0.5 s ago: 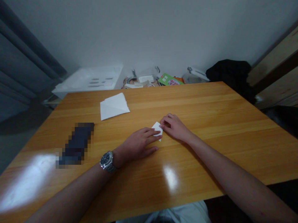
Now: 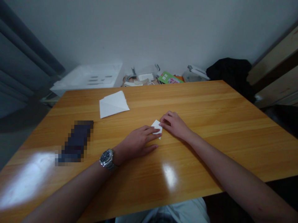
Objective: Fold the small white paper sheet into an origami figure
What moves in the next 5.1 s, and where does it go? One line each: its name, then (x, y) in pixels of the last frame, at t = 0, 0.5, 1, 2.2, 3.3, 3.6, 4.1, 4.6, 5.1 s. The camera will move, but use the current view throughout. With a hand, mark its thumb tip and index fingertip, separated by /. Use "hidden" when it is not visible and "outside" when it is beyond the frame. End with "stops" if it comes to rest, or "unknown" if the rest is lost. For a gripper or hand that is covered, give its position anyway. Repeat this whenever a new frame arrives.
left hand: (157, 146)/(163, 136) (157, 145)/(162, 136) (157, 146)/(163, 137) (156, 147)/(163, 134) (151, 131)/(151, 131) (152, 131)/(150, 130) (153, 134)/(152, 133) (152, 132)/(153, 131) (151, 130)/(153, 128)
right hand: (160, 124)/(162, 124) (161, 126)/(162, 122) (162, 121)/(164, 122) (163, 122)/(163, 120) (159, 131)/(155, 129) (159, 134)/(154, 131) (159, 137)/(154, 131) (158, 135)/(154, 132) (159, 132)/(154, 130)

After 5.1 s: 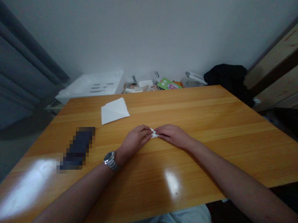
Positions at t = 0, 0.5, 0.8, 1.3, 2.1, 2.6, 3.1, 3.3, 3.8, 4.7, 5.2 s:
left hand: (151, 135)/(153, 134) (154, 141)/(156, 136) (154, 142)/(157, 135) (156, 146)/(159, 136) stops
right hand: (158, 137)/(154, 136) (161, 131)/(158, 131) (162, 132)/(156, 129) (163, 135)/(156, 130) unknown

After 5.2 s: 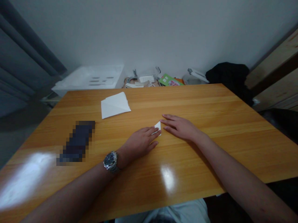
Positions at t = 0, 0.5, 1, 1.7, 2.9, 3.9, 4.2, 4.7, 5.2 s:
left hand: (157, 142)/(161, 133) (157, 142)/(161, 133) (157, 142)/(161, 132) (157, 145)/(161, 133) (156, 142)/(159, 130) (155, 142)/(157, 129) (155, 141)/(155, 131) (153, 135)/(153, 124) (156, 141)/(160, 130)
right hand: (165, 128)/(160, 122) (164, 131)/(159, 122) (165, 133)/(157, 125) (164, 134)/(158, 124) (163, 130)/(158, 118) (164, 127)/(160, 116) (163, 130)/(158, 123) (162, 137)/(157, 131) (163, 127)/(158, 123)

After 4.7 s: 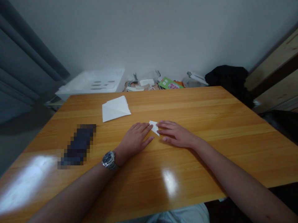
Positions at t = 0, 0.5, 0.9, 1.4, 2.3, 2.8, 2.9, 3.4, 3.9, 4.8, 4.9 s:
small folded white paper: (155, 128) (158, 131) (159, 132) (157, 133) (156, 134) (157, 134) (157, 134) (157, 136) (157, 136) (157, 134) (157, 134)
left hand: (153, 138)/(154, 127) (156, 144)/(160, 133) (155, 139)/(158, 130) (155, 135)/(154, 129) (158, 133)/(157, 133) (156, 132)/(156, 130) (156, 132)/(156, 130) (156, 132)/(155, 131) (156, 130)/(154, 132) stops
right hand: (162, 140)/(157, 134) (163, 130)/(159, 125) (162, 130)/(160, 127) (160, 132)/(159, 128) (158, 133)/(158, 129) (159, 131)/(161, 130) (159, 131)/(161, 130) (160, 130)/(160, 130) (159, 131)/(159, 130) (160, 129)/(160, 130) (161, 129)/(160, 130)

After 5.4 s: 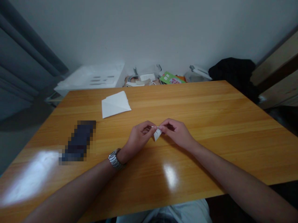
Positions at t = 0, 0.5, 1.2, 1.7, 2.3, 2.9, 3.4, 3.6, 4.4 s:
left hand: (157, 128)/(156, 130) (156, 128)/(155, 130) (155, 126)/(155, 129) (154, 125)/(154, 129) (156, 129)/(156, 131) (156, 127)/(154, 128) (156, 128)/(155, 129) (155, 128)/(155, 130) (156, 128)/(154, 125)

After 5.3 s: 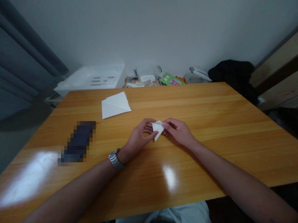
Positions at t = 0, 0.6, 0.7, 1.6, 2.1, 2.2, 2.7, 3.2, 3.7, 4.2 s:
left hand: (158, 132)/(155, 123) (159, 139)/(160, 128) (159, 139)/(160, 128) (155, 134)/(156, 130) (154, 135)/(158, 127) (155, 135)/(158, 127) (154, 134)/(157, 126) (156, 135)/(159, 135) (155, 135)/(159, 133) (155, 135)/(157, 133)
right hand: (163, 124)/(161, 128) (162, 126)/(163, 130) (162, 127)/(163, 130) (163, 132)/(159, 128) (163, 129)/(162, 129) (163, 130)/(163, 130) (165, 132)/(164, 131) (165, 132)/(163, 131) (165, 140)/(162, 135) (165, 139)/(162, 136)

